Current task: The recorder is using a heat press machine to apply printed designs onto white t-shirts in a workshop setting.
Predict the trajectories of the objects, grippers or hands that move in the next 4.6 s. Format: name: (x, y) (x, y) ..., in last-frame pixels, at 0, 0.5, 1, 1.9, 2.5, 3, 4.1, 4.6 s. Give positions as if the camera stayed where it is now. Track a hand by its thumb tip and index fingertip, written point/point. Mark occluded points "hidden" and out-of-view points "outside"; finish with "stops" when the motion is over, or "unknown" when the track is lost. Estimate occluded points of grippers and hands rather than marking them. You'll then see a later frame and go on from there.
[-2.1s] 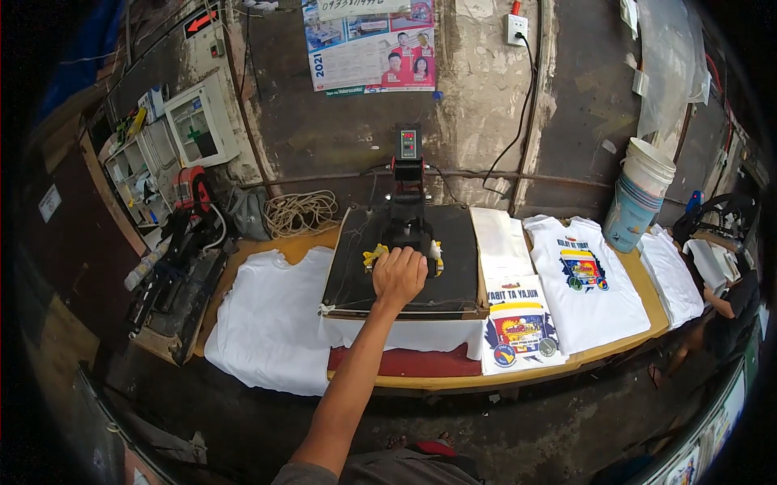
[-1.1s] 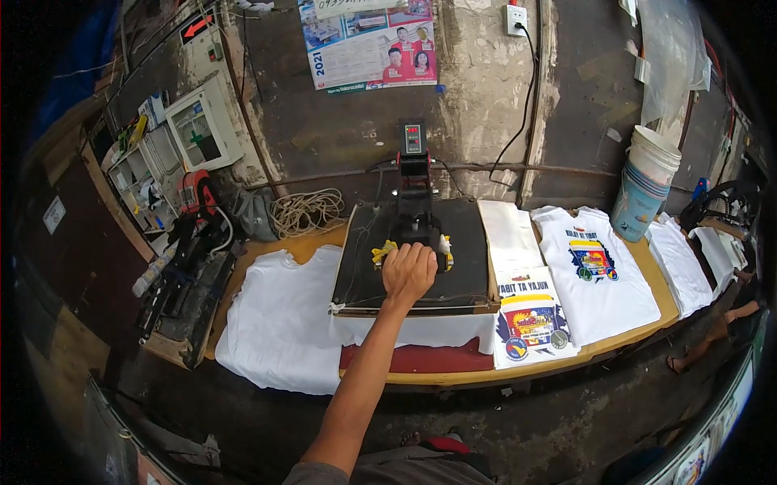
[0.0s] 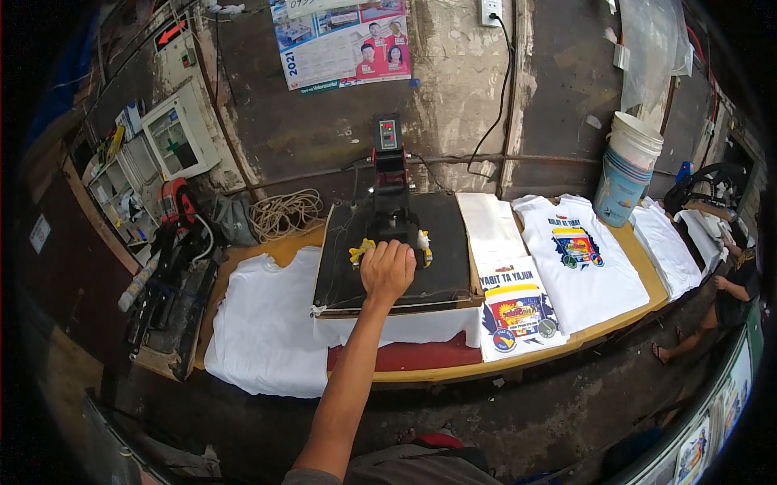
left hand: (411, 251)/(406, 255) (411, 251)/(405, 255) (410, 250)/(405, 254) (412, 250)/(406, 254) (410, 250)/(404, 254) (408, 251)/(404, 253) (411, 256)/(408, 254) (411, 271)/(407, 239)

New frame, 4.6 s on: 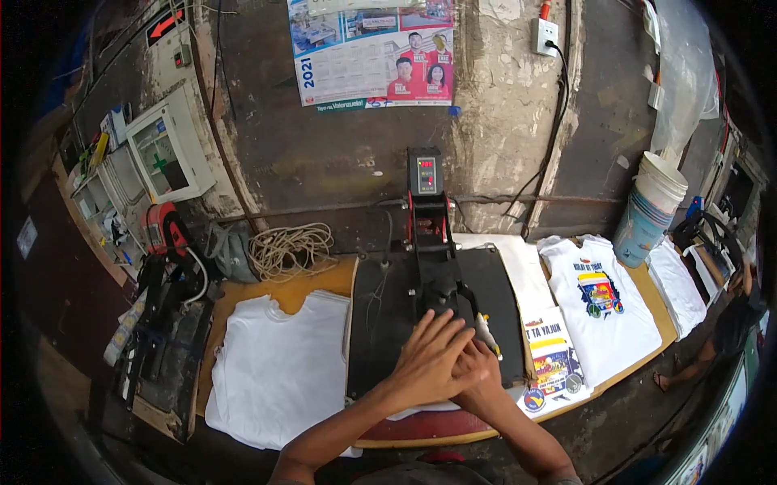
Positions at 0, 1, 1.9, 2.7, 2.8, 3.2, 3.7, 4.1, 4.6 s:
black heat press lid with lever handle: (435, 309) (441, 290) (447, 279) stops
white t-shirt with printed design: (419, 410) (419, 410) (419, 410) (419, 410) (419, 410) (419, 410) (419, 410) (419, 410) (429, 380)
white transfer paper sheet: hidden (441, 377) (441, 377) (621, 343) (628, 321) (575, 241) (527, 281) (527, 274) (533, 264)
left hand: (476, 371)/(471, 331) (232, 301)/(235, 270) (377, 404)/(377, 389) (517, 454)/(520, 447) (523, 454)/(527, 447) (517, 454)/(517, 448) (498, 472)/(495, 467) (480, 478)/(477, 474) (315, 388)/(324, 380)
right hand: (441, 373)/(444, 355) (447, 82)/(448, 58) (499, 438)/(501, 432) (649, 312)/(649, 316) (632, 295)/(632, 298) (574, 255)/(579, 252) (523, 318)/(527, 316) (490, 301)/(489, 302) (524, 385)/(521, 389)

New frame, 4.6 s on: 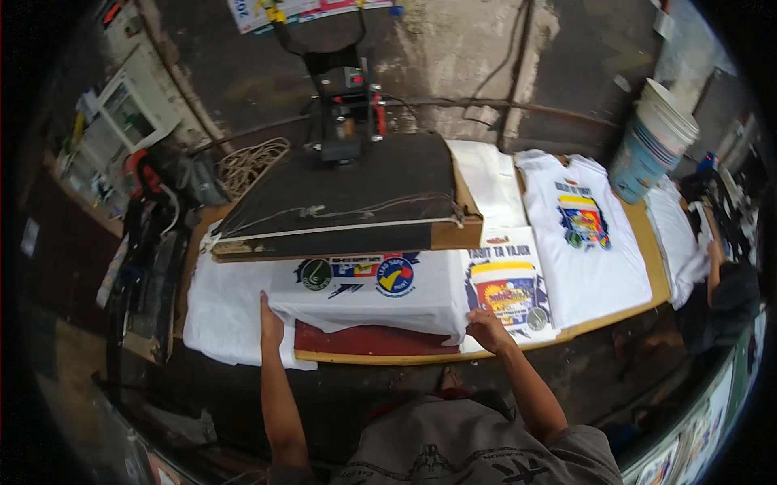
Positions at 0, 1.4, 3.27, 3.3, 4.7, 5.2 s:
white t-shirt with printed design: (364, 289) (647, 243) (611, 246) (615, 248) (567, 272) (567, 272)
left hand: (265, 294)/(279, 287) (566, 169)/(548, 148) (532, 329)/(530, 304) (531, 331)/(529, 306) (363, 449)/(356, 440) (222, 360)/(221, 358)
right hand: (477, 309)/(472, 314) (698, 196)/(697, 181) (638, 295)/(639, 281) (636, 294)/(639, 280) (338, 366)/(335, 361) (276, 349)/(278, 338)

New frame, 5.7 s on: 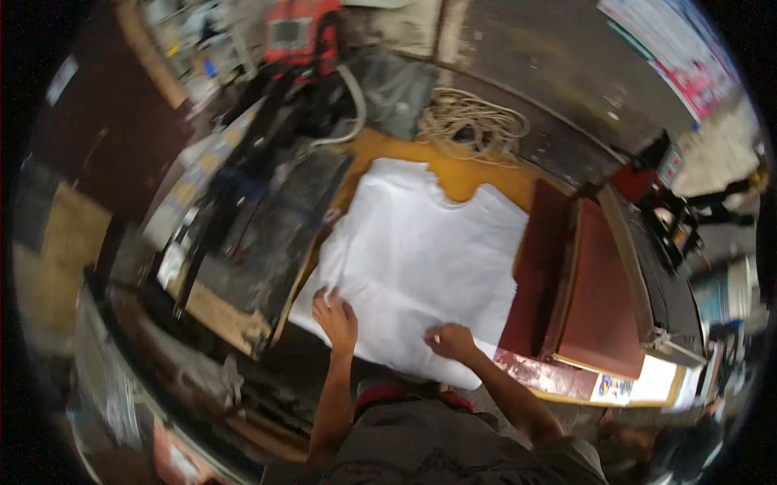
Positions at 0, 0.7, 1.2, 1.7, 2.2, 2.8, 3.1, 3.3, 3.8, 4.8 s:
plain white t-shirt: (419, 267) (419, 261) (416, 276) (429, 382) (569, 462) (556, 443) (548, 409) (555, 395) stops
left hand: (350, 304)/(341, 289) (395, 303)/(387, 279) (388, 255)/(395, 250) (396, 396)/(392, 390) (513, 484)/(513, 480) (497, 436)/(502, 424) (514, 371)/(504, 356) (538, 340)/(526, 325) (543, 338)/(535, 327) (534, 343)/(527, 336)
right hand: (430, 335)/(433, 333) (490, 216)/(492, 213) (456, 302)/(461, 294) (492, 404)/(489, 385) (618, 457)/(627, 457) (629, 431)/(633, 425) (615, 404)/(612, 393) (632, 372)/(629, 369) (632, 366)/(633, 360) (631, 374)/(632, 368)

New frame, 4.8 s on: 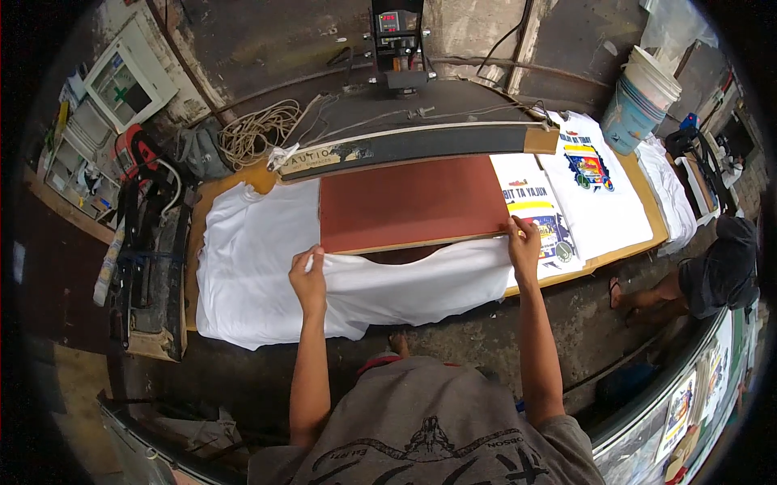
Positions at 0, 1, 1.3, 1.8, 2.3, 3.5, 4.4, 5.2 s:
plain white t-shirt: (413, 289) (411, 269) (418, 318) (411, 246) (416, 282) (401, 248) (402, 225) (405, 226)
left hand: (319, 253)/(317, 252) (303, 263)/(308, 261) (268, 318)/(263, 290) (289, 269)/(285, 247) (314, 288)/(313, 268) (256, 177)/(249, 168) (287, 174)/(292, 170) (308, 223)/(324, 226)
right hand: (510, 224)/(513, 219) (521, 224)/(515, 226) (571, 253)/(571, 220) (542, 215)/(536, 208) (520, 248)/(517, 242) (529, 127)/(526, 113) (493, 143)/(492, 133) (509, 211)/(508, 199)

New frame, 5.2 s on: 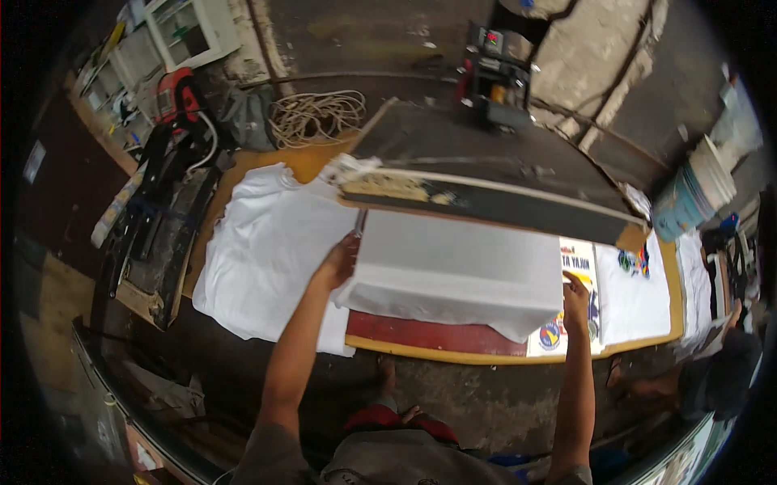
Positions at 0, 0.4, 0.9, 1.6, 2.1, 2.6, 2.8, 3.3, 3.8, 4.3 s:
plain white t-shirt: (455, 269) (460, 277) (450, 272) (450, 272) (469, 283) (450, 238) (446, 237) (453, 293) (462, 256) (462, 256)
left hand: (353, 232)/(368, 240) (359, 230)/(361, 207) (337, 227)/(337, 199) (329, 223)/(330, 195) (351, 281)/(356, 259) (404, 132)/(413, 133) (397, 127)/(410, 132) (358, 281)/(357, 250) (416, 281)/(415, 249) (499, 198)/(482, 170)
right hand: (561, 284)/(562, 272) (574, 275)/(570, 269) (565, 273)/(564, 253) (576, 282)/(576, 250) (588, 282)/(586, 269) (610, 291)/(611, 284) (606, 287)/(605, 281) (578, 297)/(579, 277) (590, 363)/(592, 344) (575, 394)/(577, 381)

